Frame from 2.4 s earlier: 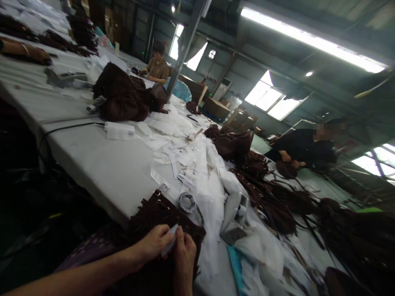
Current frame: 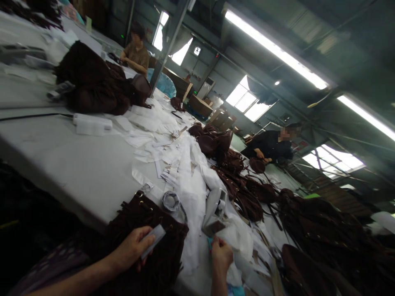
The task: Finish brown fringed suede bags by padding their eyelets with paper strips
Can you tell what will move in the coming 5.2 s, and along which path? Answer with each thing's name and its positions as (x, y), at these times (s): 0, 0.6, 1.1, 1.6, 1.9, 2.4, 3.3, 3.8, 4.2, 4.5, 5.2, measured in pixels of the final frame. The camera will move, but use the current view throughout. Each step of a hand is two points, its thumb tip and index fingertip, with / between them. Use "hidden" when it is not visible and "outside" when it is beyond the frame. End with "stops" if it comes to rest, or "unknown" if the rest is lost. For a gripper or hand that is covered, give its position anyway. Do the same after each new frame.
left hand: (158, 235)/(154, 242) (157, 236)/(155, 244) (156, 236)/(155, 242) (154, 230)/(157, 237) (152, 231)/(155, 235) (157, 231)/(157, 234) (152, 237)/(148, 245) (150, 235)/(148, 242) (148, 236)/(148, 243) (148, 234)/(149, 243) (152, 237)/(149, 247)
right hand: (214, 233)/(213, 244) (160, 231)/(157, 246) (159, 227)/(157, 247) (163, 233)/(155, 248) (158, 237)/(152, 243) (165, 233)/(153, 248) (227, 228)/(225, 227) (165, 238)/(161, 245) (159, 236)/(153, 244) (159, 235)/(152, 243) (159, 233)/(151, 243)

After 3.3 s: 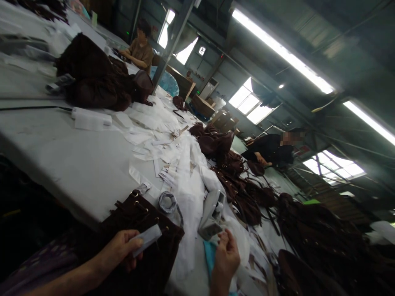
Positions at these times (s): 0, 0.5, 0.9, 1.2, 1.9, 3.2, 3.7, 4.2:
right hand: (224, 230)/(222, 230) (160, 239)/(155, 246) (153, 237)/(147, 245) (153, 235)/(146, 243) (153, 233)/(145, 243) (215, 218)/(216, 220) (217, 228)/(218, 232) (208, 234)/(204, 240)

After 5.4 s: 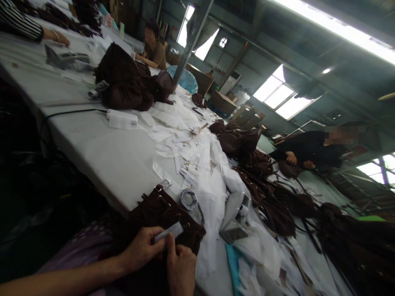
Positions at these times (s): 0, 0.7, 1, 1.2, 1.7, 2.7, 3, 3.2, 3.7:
folded white paper wrap: (169, 234) (172, 233) (171, 233) (171, 236) (171, 235) (172, 234) (169, 232) (167, 233) (163, 248)
left hand: (169, 238)/(167, 244) (169, 233)/(168, 240) (172, 235)/(170, 241) (169, 242)/(169, 243) (171, 234)/(166, 241) (169, 218)/(160, 236) (164, 189)/(159, 181) (166, 197)/(161, 186) (160, 215)/(165, 211)
right hand: (170, 234)/(166, 255) (176, 236)/(167, 245) (171, 231)/(167, 233) (171, 232)/(166, 233) (176, 234)/(167, 248) (190, 232)/(200, 227) (189, 232)/(199, 228) (190, 233)/(198, 231) (187, 242)/(194, 243)

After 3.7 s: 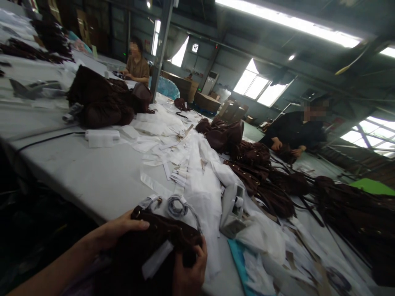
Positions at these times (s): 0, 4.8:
brown fringed suede bag: (151, 259) (42, 111)
left hand: (148, 225)/(155, 220) (161, 157)/(163, 155)

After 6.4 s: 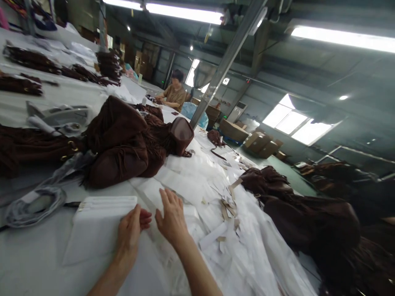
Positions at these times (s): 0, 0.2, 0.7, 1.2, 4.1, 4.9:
wide white paper strip: (174, 219) (173, 217) (178, 210) (190, 220) hidden hidden
left hand: (140, 204)/(147, 211) (158, 215)/(163, 219) (175, 249)/(180, 244) (175, 252)/(182, 240) (180, 262)/(180, 246) (175, 254)/(178, 250)
right hand: (164, 210)/(164, 192) (184, 227)/(184, 204) (189, 217)/(186, 206) (199, 203)/(194, 208) unknown

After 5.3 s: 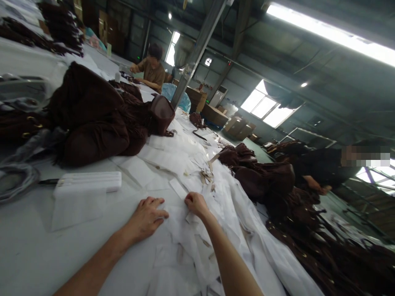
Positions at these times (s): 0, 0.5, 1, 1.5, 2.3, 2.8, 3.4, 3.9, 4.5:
long white paper strip: (178, 226) (179, 230) (202, 209) (218, 217) (238, 209) (230, 203) (210, 206) hidden hidden
narrow white paper strip: hidden hidden hidden hidden hidden hidden (186, 198) (187, 200) (230, 242)
left hand: (162, 218)/(170, 217) (161, 218)/(167, 220) (162, 217)/(166, 217) (160, 239)/(167, 228) (161, 231)/(168, 223) (163, 225)/(167, 221) stops
right hand: (184, 199)/(187, 200) (186, 216)/(188, 212) (223, 200)/(220, 209) (253, 212)/(252, 214) (266, 200)/(260, 202) (247, 180)/(246, 181) (216, 186)/(214, 183) (189, 196)/(192, 202) (246, 218)/(242, 219)

